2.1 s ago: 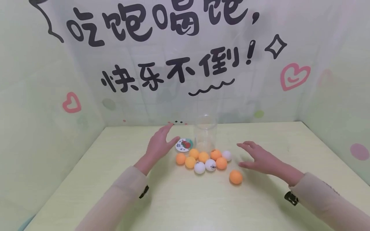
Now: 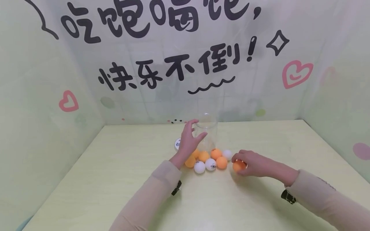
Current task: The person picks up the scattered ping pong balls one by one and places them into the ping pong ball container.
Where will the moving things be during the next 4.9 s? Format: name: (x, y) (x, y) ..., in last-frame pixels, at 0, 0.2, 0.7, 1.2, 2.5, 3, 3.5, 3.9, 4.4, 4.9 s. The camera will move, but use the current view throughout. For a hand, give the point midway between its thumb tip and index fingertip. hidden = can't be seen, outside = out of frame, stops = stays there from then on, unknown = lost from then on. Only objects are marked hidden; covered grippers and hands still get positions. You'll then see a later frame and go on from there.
orange ping pong ball: (239, 167) (239, 160) (234, 143) (228, 123) (202, 148) stops
right hand: (230, 167) (231, 161) (226, 143) (220, 124) (201, 118) (210, 117) (221, 140) (220, 156) stops

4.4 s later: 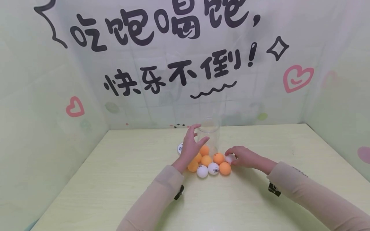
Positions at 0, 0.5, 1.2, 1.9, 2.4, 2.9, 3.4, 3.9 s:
white ping pong ball: (230, 158) (230, 156) (232, 149) (231, 136) (229, 126) (222, 118) (215, 118) (212, 145)
right hand: (223, 160) (222, 157) (225, 149) (224, 138) (221, 127) (215, 119) (209, 119) (210, 118)

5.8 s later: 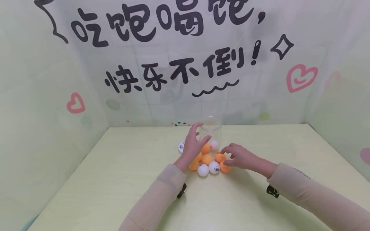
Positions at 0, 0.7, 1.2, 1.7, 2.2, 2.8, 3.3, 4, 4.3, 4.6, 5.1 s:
orange ping pong ball: (225, 167) (224, 169) (225, 169) (226, 163) (228, 151) (226, 135) (222, 123) (215, 119) (214, 119) (211, 147) (211, 147)
right hand: (217, 159) (218, 167) (218, 168) (220, 163) (222, 151) (220, 134) (216, 122) (208, 118) (207, 119) (207, 120) (212, 119)

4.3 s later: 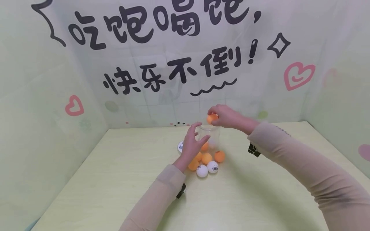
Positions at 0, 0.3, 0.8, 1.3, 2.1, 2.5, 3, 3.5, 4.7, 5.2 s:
orange ping pong ball: (212, 119) (210, 146) stops
orange ping pong ball: (220, 157) (220, 157) (220, 157) (220, 157) (219, 157) (220, 157) (221, 156) (223, 154) (225, 144) (226, 138)
right hand: (206, 119) (205, 120) (211, 119) (218, 129) (214, 153) (214, 156) (213, 156) (216, 153) (219, 144) (220, 138)

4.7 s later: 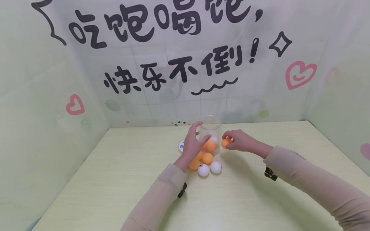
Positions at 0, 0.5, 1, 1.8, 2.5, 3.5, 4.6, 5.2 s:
orange ping pong ball: (226, 143) (227, 137) (228, 130) (226, 120) (219, 115) (208, 135) stops
right hand: (219, 143) (221, 137) (220, 130) (219, 120) (212, 116) (212, 118) (219, 126) (215, 148)

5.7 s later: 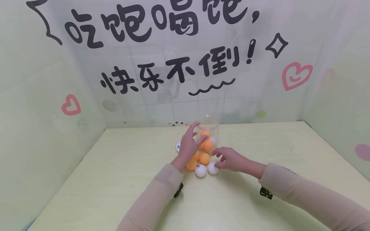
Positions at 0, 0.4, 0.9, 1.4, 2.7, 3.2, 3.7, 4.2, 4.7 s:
white ping pong ball with black logo: (213, 168) (212, 168) (213, 168) (213, 168) (216, 154) (217, 144) (216, 133) (213, 124) (212, 118)
right hand: (209, 160) (206, 165) (206, 167) (206, 168) (209, 155) (210, 145) (209, 134) (206, 124) (205, 118)

